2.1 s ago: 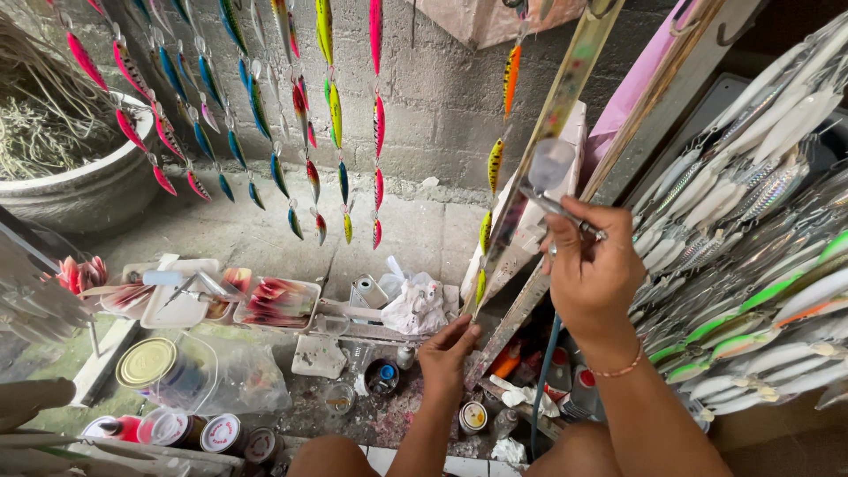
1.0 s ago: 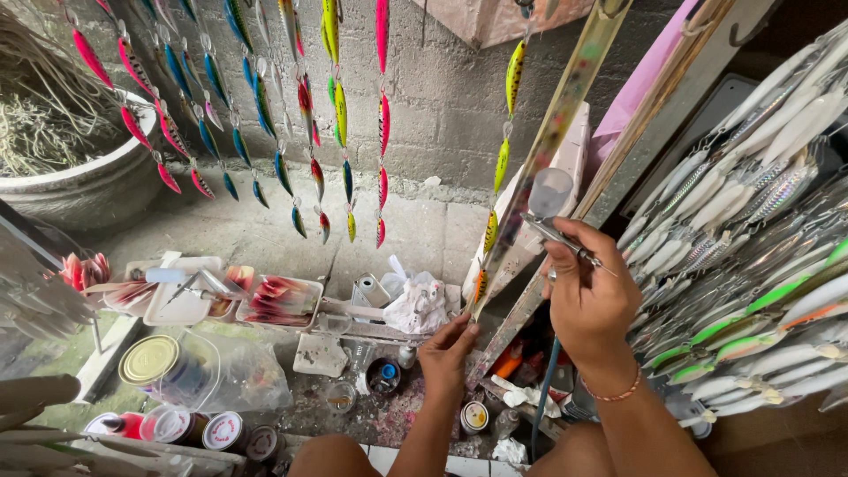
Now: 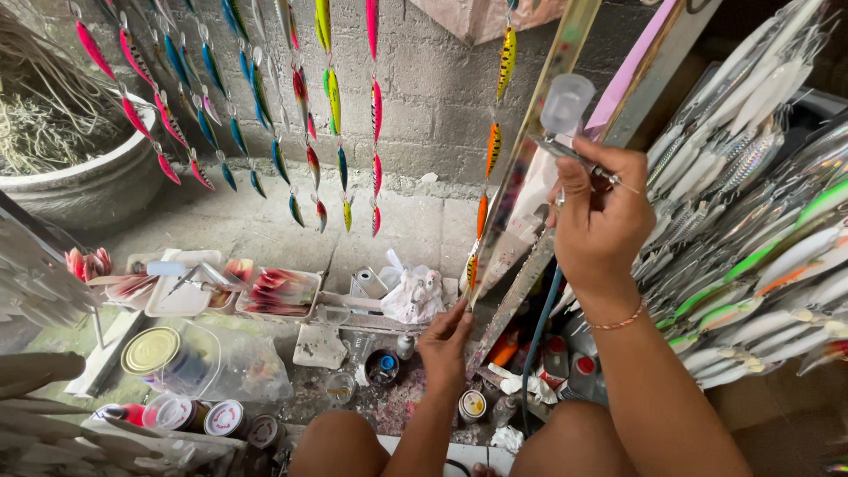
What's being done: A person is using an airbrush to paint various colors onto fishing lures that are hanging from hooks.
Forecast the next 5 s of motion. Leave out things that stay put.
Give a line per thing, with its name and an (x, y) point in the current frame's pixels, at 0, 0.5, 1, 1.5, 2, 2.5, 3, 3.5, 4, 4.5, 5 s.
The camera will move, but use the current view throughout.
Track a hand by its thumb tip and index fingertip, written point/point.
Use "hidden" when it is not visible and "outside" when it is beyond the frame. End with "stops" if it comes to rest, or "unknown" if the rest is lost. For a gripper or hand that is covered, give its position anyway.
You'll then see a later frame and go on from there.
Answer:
silver airbrush with clear cup: (572, 155) (538, 284) (539, 284) (546, 266) (555, 239) (554, 248) (545, 276) (543, 282) (550, 276) (559, 249) (564, 227)
left hand: (472, 326)/(465, 308) (485, 328)/(474, 314) stops
right hand: (569, 176)/(576, 161) (543, 294)/(545, 278) (543, 297)/(546, 285) (550, 280)/(558, 269) (561, 253)/(566, 240) (556, 259)/(563, 250) (547, 285)/(555, 277) (551, 292)/(553, 282) (553, 283)/(560, 273) (559, 263)/(568, 253) (566, 240)/(572, 230)

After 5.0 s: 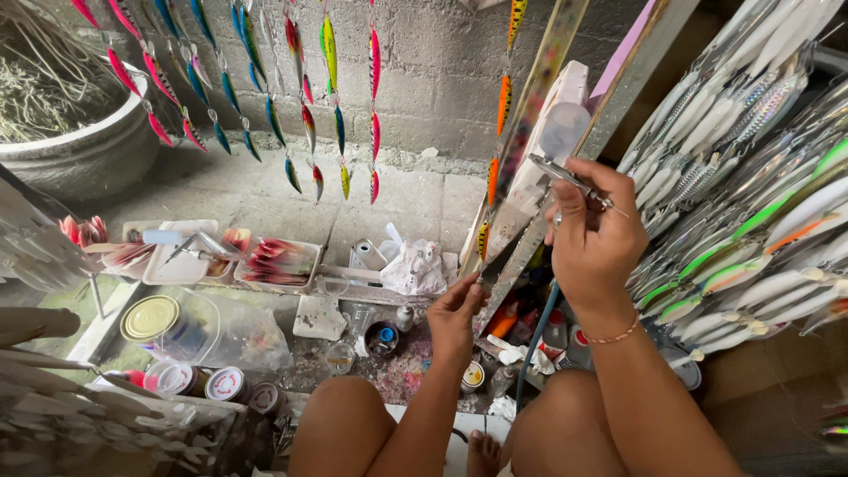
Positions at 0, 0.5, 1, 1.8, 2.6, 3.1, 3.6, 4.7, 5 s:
silver airbrush with clear cup: (567, 178) (559, 208) (543, 237) (565, 193) (534, 259) (541, 250) (531, 270) (527, 287) (543, 257)
left hand: (482, 293)/(476, 279) (486, 293)/(475, 279) (476, 287)/(465, 276) (483, 288)/(464, 278) (485, 289)/(467, 277) (483, 288)/(473, 278) (474, 288)/(472, 279) (463, 284)/(482, 286) (463, 283)/(485, 293)
right hand: (568, 190)/(575, 180) (560, 220)/(569, 212) (544, 247)/(550, 237) (565, 207)/(574, 196) (535, 272)/(540, 263) (543, 261)/(546, 250) (534, 281)/(542, 273) (529, 295)/(533, 285) (544, 269)/(549, 259)

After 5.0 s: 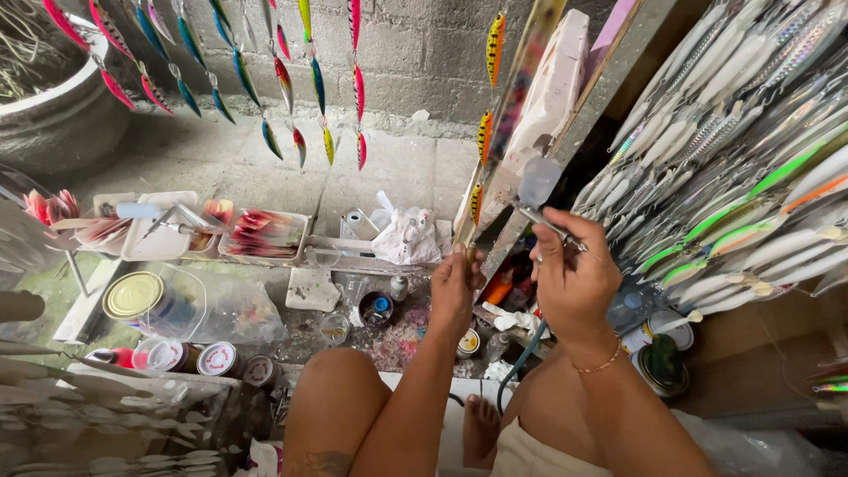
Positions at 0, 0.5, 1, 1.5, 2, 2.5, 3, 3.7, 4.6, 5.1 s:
silver airbrush with clear cup: (546, 223) (554, 217) (541, 236) (530, 266) (534, 268) (547, 230) (546, 218) (493, 172) (408, 246) (405, 234)
chain of yellow and orange striped lures: (490, 101) (492, 103) (493, 102) (490, 104) (492, 101) (493, 100) (493, 100) (469, 93) (454, 96) (442, 86)
dark needle-nose pliers: (456, 400) (456, 400) (456, 400) (456, 400) (456, 400) (456, 400) (456, 400) (456, 400) (456, 400) (469, 335)
left hand: (459, 252)/(482, 261) (461, 253)/(483, 272) (462, 254)/(483, 274) (465, 255)/(482, 266) (471, 259)/(474, 256) (474, 260)/(471, 256) (478, 260)/(468, 257) (443, 263)/(445, 261) (370, 262)/(390, 273) (377, 270)/(380, 264)
right hand: (547, 236)/(553, 225) (549, 227)/(557, 219) (537, 246)/(547, 237) (532, 270)/(537, 261) (533, 274)/(540, 265) (542, 238)/(553, 229) (546, 231)/(552, 221) (495, 195)/(504, 189) (420, 272)/(425, 266) unknown

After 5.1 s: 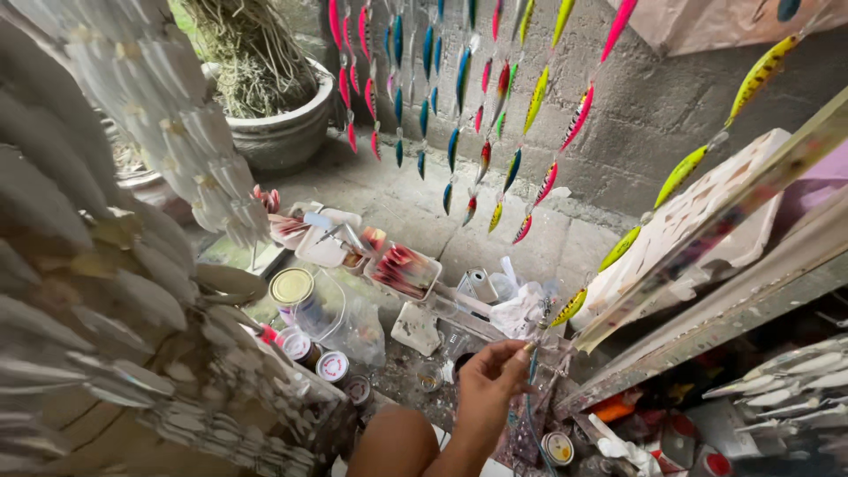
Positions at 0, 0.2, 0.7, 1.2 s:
chain of yellow and orange striped lures: (648, 217) (645, 226) (631, 213) (636, 221)
dark needle-nose pliers: (579, 459) (600, 428) (666, 334) (839, 291)
left hand: (528, 369)/(530, 364) (535, 379)/(536, 367) (533, 360)/(547, 355) (542, 365)/(540, 353)

